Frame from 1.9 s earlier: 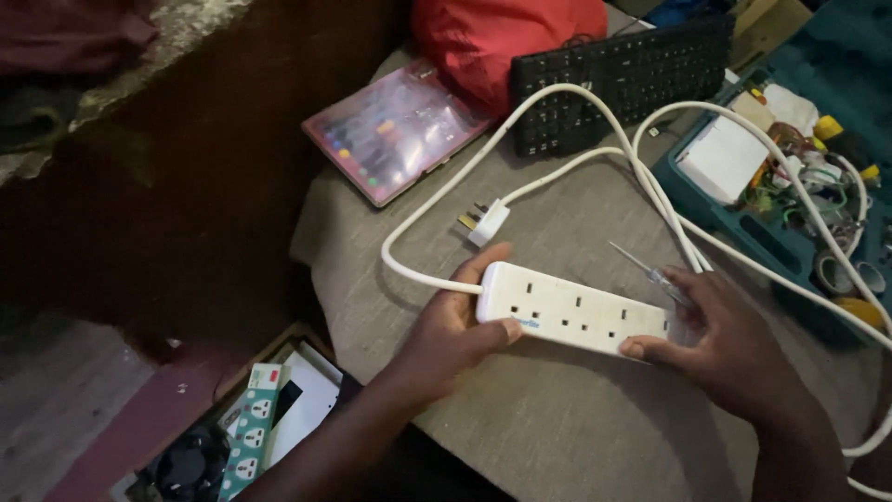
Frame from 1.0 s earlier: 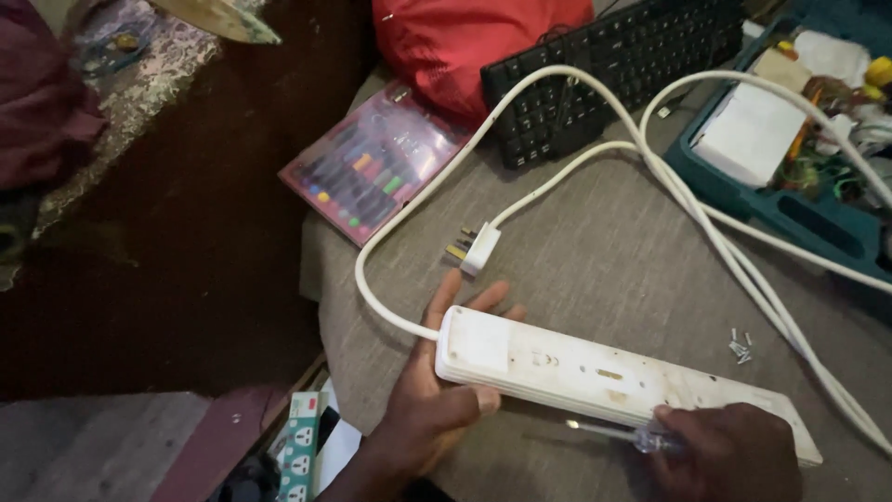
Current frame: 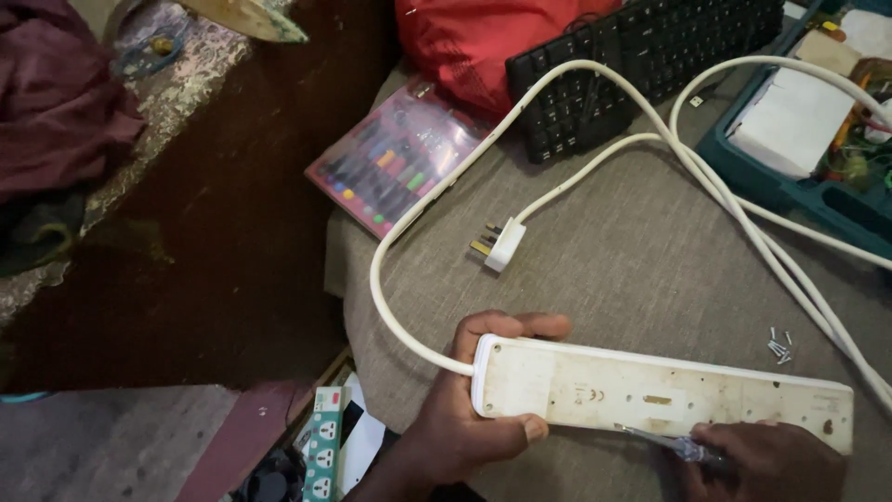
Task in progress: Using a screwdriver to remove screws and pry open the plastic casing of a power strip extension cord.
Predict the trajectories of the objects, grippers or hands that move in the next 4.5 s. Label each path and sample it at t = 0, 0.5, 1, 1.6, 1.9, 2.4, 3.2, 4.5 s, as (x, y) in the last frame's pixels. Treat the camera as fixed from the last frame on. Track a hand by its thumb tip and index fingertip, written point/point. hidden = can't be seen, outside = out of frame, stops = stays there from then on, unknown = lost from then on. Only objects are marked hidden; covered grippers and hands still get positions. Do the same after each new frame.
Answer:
white power strip base with cord: (658, 395) (662, 393) (660, 376) (672, 353) (655, 367) (685, 366) (733, 293) (689, 329)
white power strip socket cover: hidden hidden hidden (672, 353) (655, 361) (687, 359) (728, 275) (687, 300)
clear-handled screwdriver: (683, 448) (684, 445) (694, 411) (711, 310) (663, 314) outside hidden hidden
left hand: (539, 430)/(521, 339) (547, 428)/(523, 343) (554, 415)/(521, 327) (526, 376)/(529, 401) (508, 378)/(466, 420) (584, 412)/(580, 337) (665, 366)/(610, 344) (686, 386)/(593, 331)
right hand: (685, 449)/(696, 426) (691, 448)/(700, 427) (683, 429)/(709, 385) (709, 348)/(699, 317) (669, 342)/(656, 321) outside/(881, 305) (835, 273)/(683, 250) (844, 265)/(714, 262)

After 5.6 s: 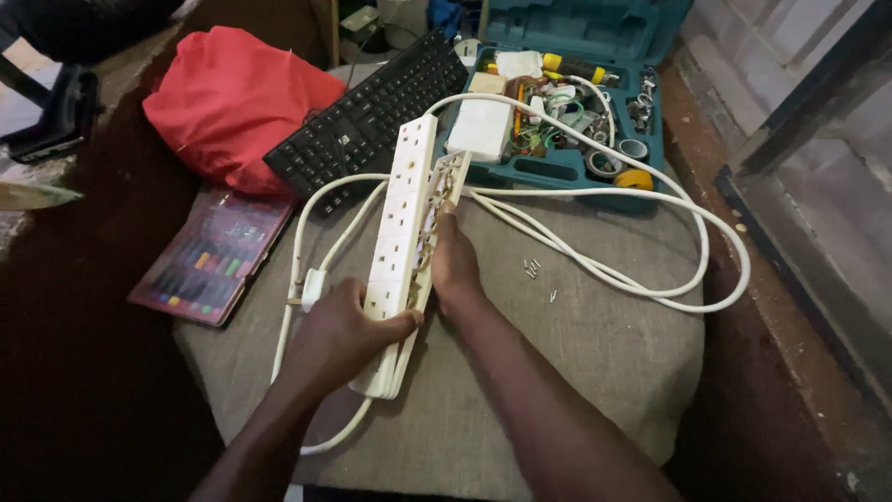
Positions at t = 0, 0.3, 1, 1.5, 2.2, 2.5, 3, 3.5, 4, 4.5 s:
white power strip base with cord: (421, 268) (409, 265) (411, 262) (418, 262) (435, 295) (429, 300) (399, 289) (404, 303) (423, 291) (433, 289)
white power strip socket cover: (396, 248) (389, 243) (386, 245) (394, 251) (425, 289) (421, 297) (401, 286) (406, 296) (428, 285) (437, 282)
clear-handled screwdriver: hidden (464, 238) (426, 403) (431, 403) (474, 352) (464, 309) (445, 286) (430, 268) (549, 244) (595, 384)
left hand: (421, 314)/(370, 311) (424, 301)/(365, 298) (416, 304)/(383, 301) (430, 304)/(379, 292) (460, 334)/(406, 324) (460, 356)/(412, 330) (399, 369)/(386, 314) (435, 354)/(421, 297) (457, 340)/(461, 268) (482, 324)/(496, 287)
right hand: (441, 202)/(439, 222) (462, 246)/(445, 262) (431, 421)/(418, 388) (439, 422)/(435, 399) (460, 357)/(453, 342) (435, 315)/(427, 312) (414, 283)/(409, 295) (415, 284)/(430, 293) (545, 250)/(537, 244) (598, 384)/(576, 367)

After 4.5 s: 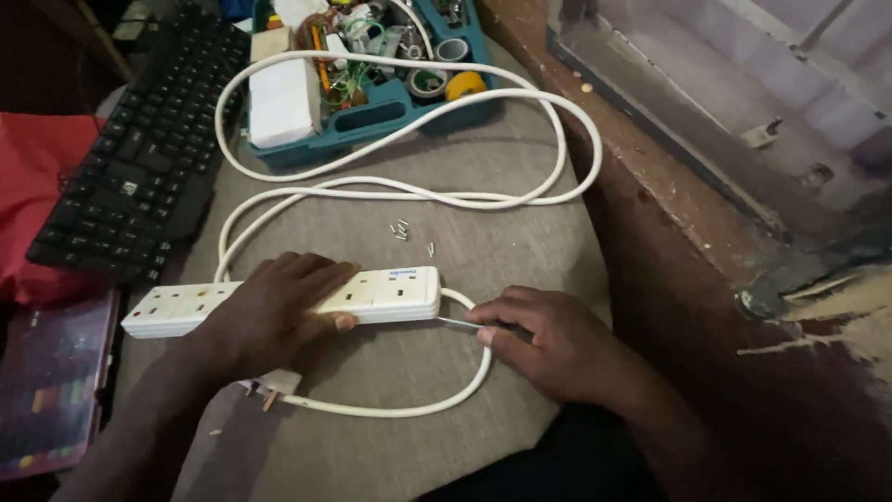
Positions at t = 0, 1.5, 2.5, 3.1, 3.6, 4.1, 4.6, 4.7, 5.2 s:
white power strip base with cord: (286, 310) (288, 303) (286, 307) (281, 333) (267, 333) (263, 342) (263, 351) (261, 353) (253, 363)
white power strip socket cover: (286, 300) (289, 292) (287, 297) (279, 325) (266, 324) (259, 335) (259, 345) (255, 346) (227, 345)
clear-handled screwdriver: (485, 328) (477, 284) (461, 284) (473, 291) (471, 298) (478, 301) (444, 284) (441, 285) (434, 295)
left hand: (356, 319)/(363, 269) (347, 278)/(366, 259) (360, 294)/(367, 264) (385, 320)/(373, 258) (364, 322)/(361, 258) (344, 338)/(359, 276) (372, 372)/(355, 294) (368, 374)/(353, 296) (360, 364)/(348, 295)
right hand: (484, 328)/(464, 317) (491, 271)/(461, 277) (478, 284)/(464, 282) (468, 294)/(463, 290) (470, 319)/(468, 282) (471, 320)/(439, 284) (420, 300)/(418, 302) (424, 304)/(422, 310) (408, 302)/(410, 301)

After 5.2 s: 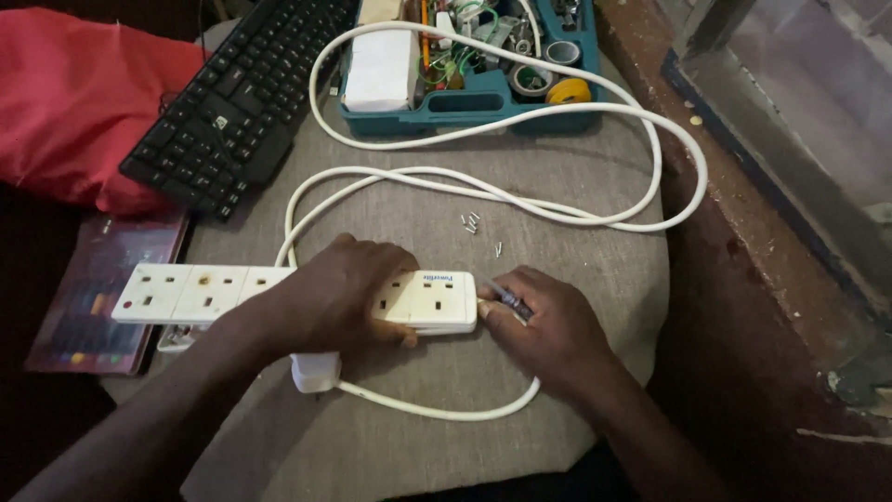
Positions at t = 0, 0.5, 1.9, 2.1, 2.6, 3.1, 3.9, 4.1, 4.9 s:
white power strip base with cord: (318, 321) (317, 326) (318, 323) (321, 321) (322, 323) (327, 315) (340, 300) (330, 304) (326, 301)
white power strip socket cover: (295, 297) (298, 294) (300, 301) (301, 299) (305, 300) (309, 295) (305, 271) (298, 273) (294, 272)
clear-handled screwdriver: (507, 297) (509, 335) (487, 287) (502, 291) (490, 283) (506, 279) (507, 265) (502, 264) (514, 249)
left hand: (417, 346)/(415, 275) (419, 329)/(415, 276) (440, 295)/(414, 250) (434, 296)/(414, 252) (435, 294)/(416, 252) (442, 293)/(413, 265) (430, 269)/(422, 240) (428, 266)/(424, 242) (421, 263)/(418, 246)
right hand: (483, 298)/(480, 296) (519, 354)/(508, 320) (496, 283)/(505, 279) (500, 294)/(512, 287) (504, 276)/(509, 314) (503, 280)/(510, 279) (498, 276)/(503, 279) (506, 270)/(513, 276) (519, 256)/(514, 236)

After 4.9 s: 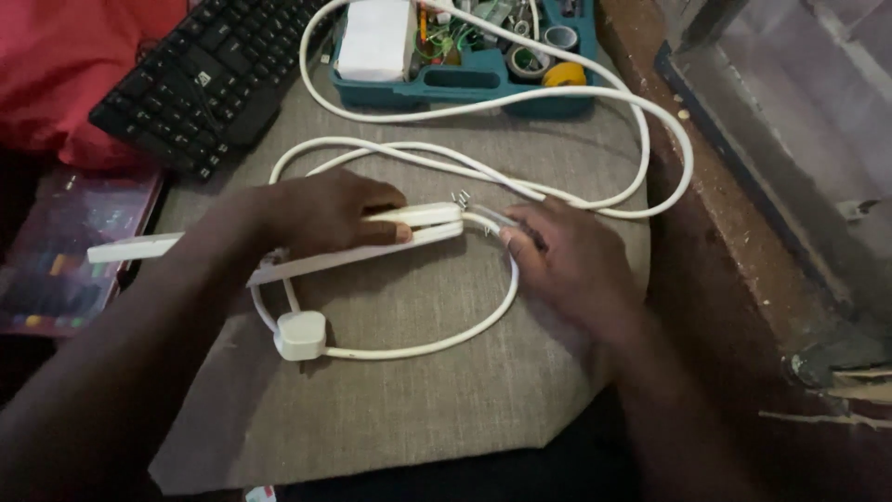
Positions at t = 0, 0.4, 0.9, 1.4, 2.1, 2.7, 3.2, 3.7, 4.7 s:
white power strip base with cord: (309, 265) (293, 281) (279, 262) (285, 258) (275, 257) (281, 245) (282, 242) (280, 243) (281, 281)
white power strip socket cover: (276, 233) (285, 260) (276, 253) hidden hidden hidden hidden hidden (278, 261)
clear-handled screwdriver: (505, 222) (518, 255) (511, 245) (506, 244) (506, 239) (507, 265) (506, 262) (516, 275) (514, 240)
left hand: (410, 230)/(407, 216) (411, 275)/(412, 217) (386, 265)/(400, 220) (384, 234)/(400, 227) (377, 232)/(398, 225) (378, 229)/(401, 228) (379, 224)/(401, 227) (373, 218)/(403, 221) (402, 292)/(397, 280)
right hand: (510, 228)/(504, 210) (514, 267)/(517, 244) (509, 254)/(510, 233) (523, 266)/(524, 247) (538, 242)/(563, 211) (532, 263)/(556, 231) (528, 265)/(548, 236) (534, 275)/(560, 243) (534, 240)/(549, 240)

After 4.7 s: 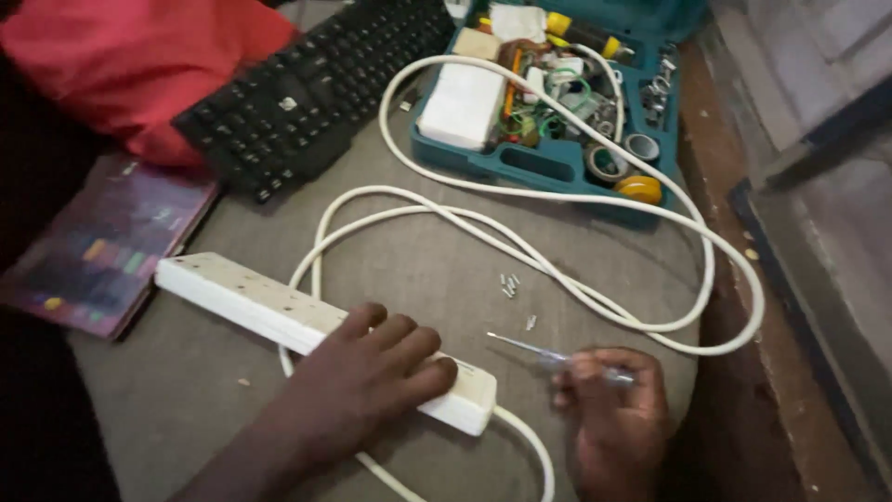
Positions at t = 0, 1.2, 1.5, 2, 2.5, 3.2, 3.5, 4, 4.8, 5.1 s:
white power strip base with cord: (318, 349) (299, 315) (270, 307) (289, 287) (288, 283) (310, 288) (309, 289) (308, 293) (317, 307) (315, 308)
white power strip socket cover: (321, 326) (309, 279) (292, 274) (308, 245) (366, 206) (533, 194) (493, 202) (491, 202) (488, 228) (481, 229)
clear-handled screwdriver: (564, 360) (518, 402) (499, 420) stops
left hand: (439, 391)/(437, 376) (202, 309)/(292, 267) (204, 308)/(305, 246) (242, 270)/(335, 250) (257, 276)/(348, 295) (235, 279)/(335, 234) (223, 274)/(318, 234) (218, 276)/(311, 234) (218, 276)/(319, 256) (225, 278)/(323, 256)
right hand: (581, 359)/(597, 362) (411, 392)/(424, 304) (394, 401)/(400, 311) (387, 402)/(399, 314) (420, 391)/(406, 327) (522, 293)/(512, 280) (501, 288)/(492, 270) (506, 290)/(491, 267) (552, 238)/(544, 226) (554, 228)/(556, 214)

